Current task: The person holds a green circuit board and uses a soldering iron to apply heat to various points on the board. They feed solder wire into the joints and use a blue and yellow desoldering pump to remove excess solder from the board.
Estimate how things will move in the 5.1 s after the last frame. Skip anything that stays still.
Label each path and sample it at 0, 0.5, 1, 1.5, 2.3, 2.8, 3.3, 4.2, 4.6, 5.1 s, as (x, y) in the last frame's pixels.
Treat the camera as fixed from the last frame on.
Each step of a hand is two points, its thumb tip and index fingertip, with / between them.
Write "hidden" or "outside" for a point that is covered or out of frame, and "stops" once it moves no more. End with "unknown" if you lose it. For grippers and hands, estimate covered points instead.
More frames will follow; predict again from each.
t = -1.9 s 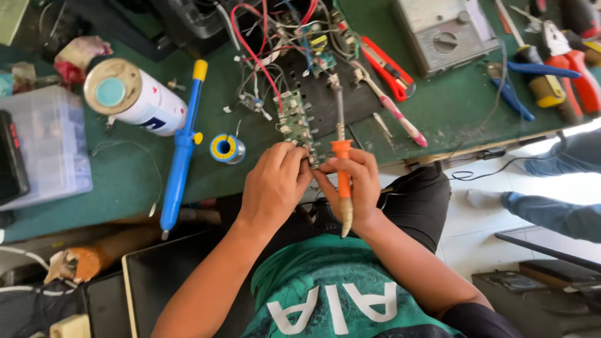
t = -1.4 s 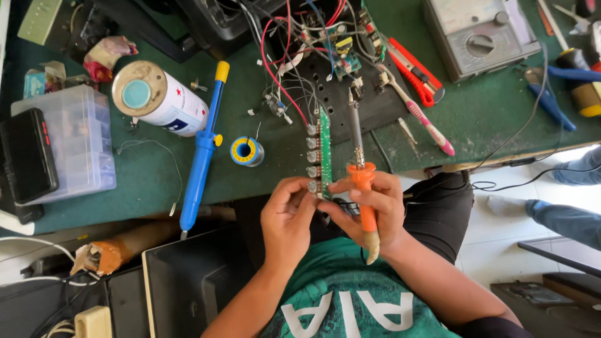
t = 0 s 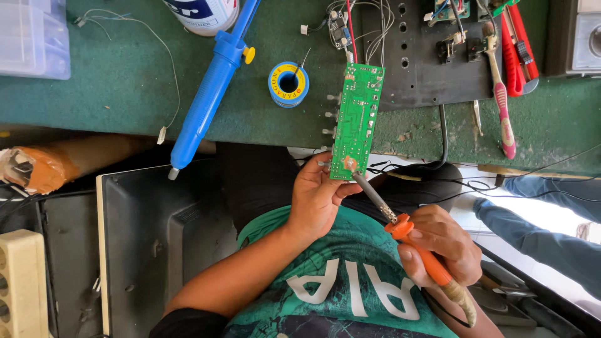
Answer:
orange soldering iron: (401, 227) (397, 224) (397, 224) (396, 225) (394, 223) (397, 224) (396, 224) (433, 237) (449, 223) (452, 237)
small dark capacitor: hidden hidden hidden hidden hidden hidden hidden hidden (283, 171) (294, 152)
left hand: (345, 174)/(341, 157) (346, 175)/(341, 158) (346, 174)/(341, 157) (344, 170)/(339, 160) (342, 173)/(338, 159) (342, 171)/(339, 158) (341, 170)/(338, 160) (326, 169)/(327, 160) (281, 176)/(279, 172) (290, 166)/(288, 156)
right hand: (408, 245)/(414, 236) (403, 242)/(409, 232) (403, 241)/(410, 232) (401, 244)/(410, 233) (396, 243)/(405, 232) (398, 244)/(407, 232) (397, 245)/(407, 233) (438, 262)/(446, 247) (466, 246)/(472, 234) (467, 259)/(472, 245)

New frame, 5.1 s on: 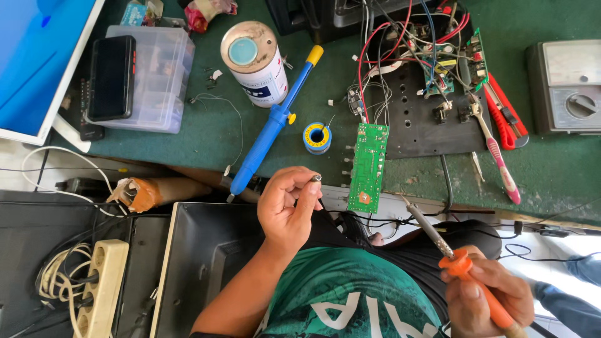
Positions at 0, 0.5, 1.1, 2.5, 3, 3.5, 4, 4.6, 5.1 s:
green circuit board: (368, 168) (368, 168) (368, 168) (394, 159) (386, 152) stops
orange soldering iron: (457, 264) (487, 299) (476, 275) (443, 196) (429, 189) (463, 213) (443, 229) (460, 247) (441, 243)
blue and yellow solder wire spool: (316, 138) (316, 138) (316, 138) (316, 138) (316, 138) (315, 133) (367, 240) (360, 177) (362, 187)
small dark capacitor: (316, 177) (315, 174) hidden (317, 113) stops
left hand: (313, 187)/(312, 180) (310, 179)/(308, 173) (312, 100)/(314, 107) (400, 213)/(384, 177) (384, 209)/(361, 171) (331, 143)/(307, 115) (394, 259)/(395, 230) (386, 177)/(376, 161) (385, 185)/(377, 166)
right hand: (472, 284)/(477, 272) (506, 307)/(473, 309) (498, 298)/(502, 287) (404, 207)/(433, 208) (402, 199)/(415, 198) (418, 234)/(447, 230) (408, 253)/(442, 252) (462, 269)/(473, 258) (445, 259)/(452, 252)

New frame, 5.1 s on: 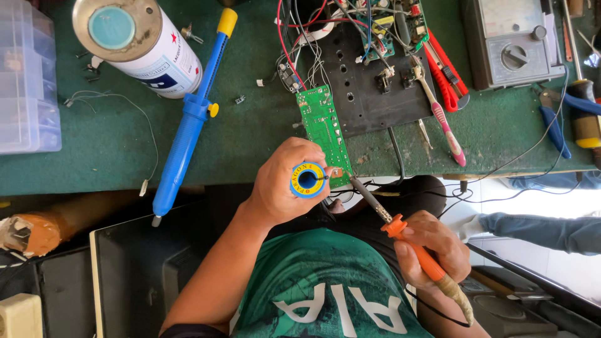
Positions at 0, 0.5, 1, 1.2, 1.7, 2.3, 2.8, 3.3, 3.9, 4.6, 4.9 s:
green circuit board: (324, 135) (324, 135) (324, 135) (324, 135) (324, 135) (324, 135) (325, 152) (320, 159) stops
orange soldering iron: (395, 226) (393, 224) (393, 225) (393, 224) (393, 225) (374, 176) (373, 192) (368, 196) (411, 237) (404, 246) (403, 244)
blue and yellow solder wire spool: (308, 179) (309, 182) (310, 183) (311, 183) (263, 147) (252, 133) stops
left hand: (332, 175)/(319, 159) (333, 176)/(321, 160) (335, 179)/(324, 160) (335, 179)/(324, 161) (292, 144)/(263, 126) (308, 201)/(298, 194) (333, 203)/(334, 196) (341, 212)/(329, 190) (341, 214)/(342, 201) (338, 208)/(344, 193) (337, 209)/(343, 194)
right hand: (401, 243)/(407, 233) (400, 242)/(408, 233) (400, 241)/(406, 233) (400, 242)/(406, 234) (398, 240)/(404, 233) (346, 193)/(363, 191) (343, 203)/(362, 208) (341, 206)/(357, 212) (424, 274)/(428, 248) (415, 264)/(418, 254) (414, 260)/(418, 252)

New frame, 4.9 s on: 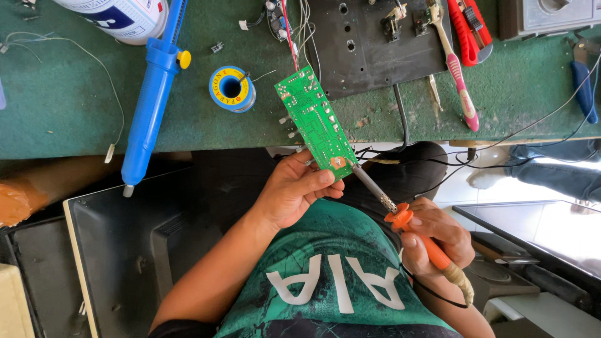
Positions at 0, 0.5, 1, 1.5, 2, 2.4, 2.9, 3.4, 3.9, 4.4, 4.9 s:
left hand: (330, 178)/(338, 161) (332, 177)/(338, 161) (330, 173)/(333, 169) (330, 174)/(328, 170) (330, 173)/(327, 167) (331, 174)/(329, 164) (333, 171)/(328, 166) (333, 169)/(327, 163) (330, 168)/(326, 164) (332, 170)/(324, 171) (331, 170)/(327, 168)
right hand: (412, 234)/(416, 225) (411, 235)/(415, 226) (410, 234)/(414, 225) (410, 233)/(414, 223) (409, 231)/(412, 221) (408, 229)/(411, 218) stops

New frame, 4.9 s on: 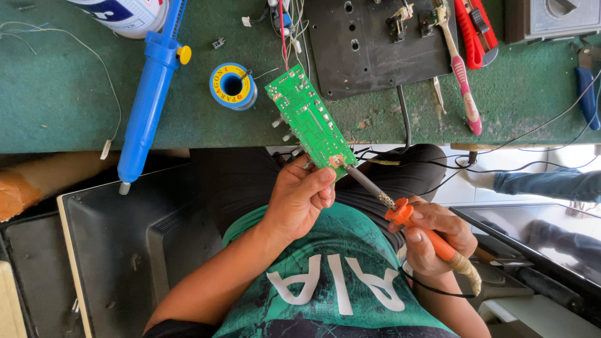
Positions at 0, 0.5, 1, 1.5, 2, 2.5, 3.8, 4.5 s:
green circuit board: (312, 123) (312, 120) (312, 119) (313, 119) (315, 119) (316, 121) (308, 99) (310, 98)
orange soldering iron: (400, 213) (404, 213) (401, 210) (402, 209) (402, 212) (400, 214) (418, 214) (408, 236)
small dark capacitor: hidden hidden hidden hidden hidden hidden (290, 161) (280, 103)
left hand: (333, 172)/(328, 170) (333, 167)/(329, 163) (332, 168)/(330, 163) (331, 165)/(338, 161) (330, 165)/(338, 166) (329, 164)/(336, 166) (308, 151)/(306, 154) (252, 25)/(245, 20)
right hand: (410, 230)/(414, 219) (414, 231)/(420, 218) (413, 227)/(416, 219) (413, 228)/(418, 218) (412, 231)/(418, 220) (411, 233)/(416, 223) (433, 234)/(435, 223) (418, 258)/(420, 246)

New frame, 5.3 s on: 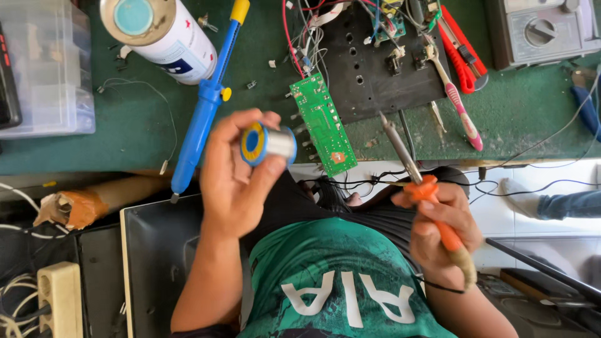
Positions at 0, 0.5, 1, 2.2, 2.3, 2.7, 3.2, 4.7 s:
orange soldering iron: (422, 191) (394, 174) (397, 209) stops
blue and yellow solder wire spool: (268, 145) (318, 198) (316, 173) (325, 172) (321, 171) (257, 133) (254, 124) hidden
blue and yellow desoldering pump: (208, 100) (208, 100) (208, 100) (208, 100) (208, 100) (208, 100) (206, 102) (315, 144)
left hand: (276, 160)/(256, 117) (336, 207)/(335, 175) (328, 158)/(325, 147) (342, 161)/(338, 147) (336, 157)/(332, 146) (277, 128)/(251, 110) (208, 121)/(189, 93) (329, 207)/(347, 111)
right hand: (425, 226)/(426, 207) (364, 200)/(393, 191) (397, 228)/(407, 215) (397, 225)/(402, 217) (397, 224)/(401, 216) (398, 225)/(401, 215) (400, 226)/(405, 216) (405, 222)/(408, 211)

